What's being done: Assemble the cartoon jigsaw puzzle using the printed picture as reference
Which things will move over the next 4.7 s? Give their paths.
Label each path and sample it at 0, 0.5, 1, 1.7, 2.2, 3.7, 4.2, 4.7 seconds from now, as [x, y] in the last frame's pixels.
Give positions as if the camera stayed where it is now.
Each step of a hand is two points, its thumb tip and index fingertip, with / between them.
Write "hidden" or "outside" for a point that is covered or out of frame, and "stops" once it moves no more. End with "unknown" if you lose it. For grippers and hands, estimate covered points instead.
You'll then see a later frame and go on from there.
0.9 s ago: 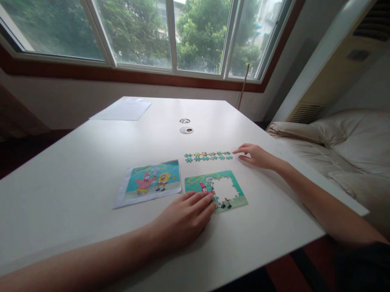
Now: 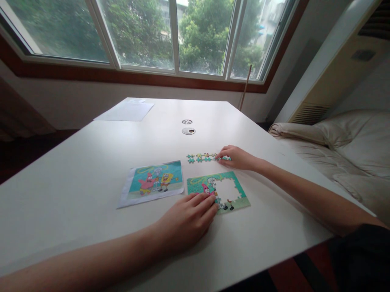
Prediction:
teal jigsaw piece: [216, 159] [217, 160] [223, 185] [225, 188] [226, 188] [215, 185] stops
left hand: [210, 218]/[218, 209] [210, 218]/[218, 209] [212, 217]/[219, 209] [211, 218]/[218, 209] [210, 214]/[219, 202] stops
right hand: [221, 161]/[216, 160] [219, 163]/[218, 160] [225, 182]/[221, 184] [227, 191]/[230, 189] [229, 193]/[227, 186] [219, 185]/[218, 186] stops

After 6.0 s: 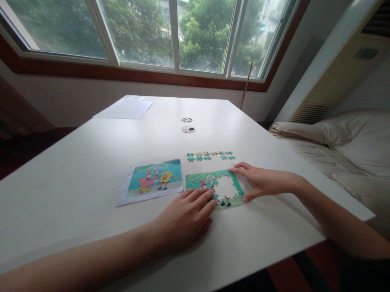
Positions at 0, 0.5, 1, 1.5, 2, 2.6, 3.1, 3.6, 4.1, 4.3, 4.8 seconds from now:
multicolored jigsaw piece: [222, 152] [222, 152] [220, 151] [216, 184] [215, 188] stops
green jigsaw piece: [229, 153] [229, 153] [229, 153] [229, 153] [229, 153] [229, 153] [229, 152] [229, 153] [218, 192] stops
left hand: [209, 218]/[216, 207] [210, 218]/[217, 206] [210, 217]/[216, 206] [209, 217]/[216, 207] [209, 217]/[216, 207] [211, 220]/[218, 213] [211, 220]/[218, 213] [211, 220]/[218, 212] [213, 226]/[220, 219] stops
right hand: [246, 203]/[228, 170] [228, 151]/[226, 152] [222, 154]/[223, 152] [218, 187]/[218, 184] [217, 188]/[218, 187] [221, 187]/[218, 189] [230, 154]/[228, 154] [229, 154]/[229, 152] [220, 195]/[220, 190] stops

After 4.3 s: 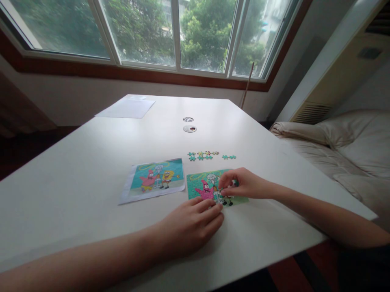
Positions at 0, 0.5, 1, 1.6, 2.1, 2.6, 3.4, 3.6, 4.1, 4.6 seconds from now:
yellow patterned jigsaw piece: [216, 153] [216, 153] [216, 153] [216, 153] [216, 153] [218, 151] [223, 183] [223, 183] [222, 187] [222, 186]
left hand: [215, 226]/[223, 219] [215, 226]/[223, 219] [216, 226]/[222, 219] [217, 222]/[224, 198] [217, 222]/[225, 200] stops
right hand: [221, 195]/[221, 191] [222, 193]/[222, 189] [222, 194]/[225, 195] [247, 201]/[232, 173] [228, 159]/[223, 158] [218, 155]/[217, 153] [223, 183]/[223, 184] [225, 184]/[223, 183] [225, 189]/[224, 186] [216, 156]/[213, 158]

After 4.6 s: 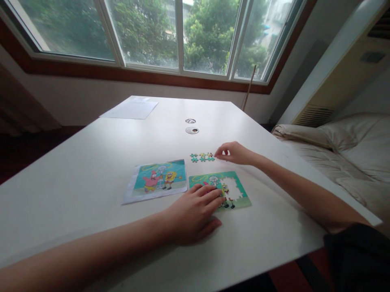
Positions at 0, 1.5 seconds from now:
yellow-green jigsaw piece: [203, 155] [225, 176]
right hand: [218, 158]/[215, 159] [227, 177]/[228, 174]

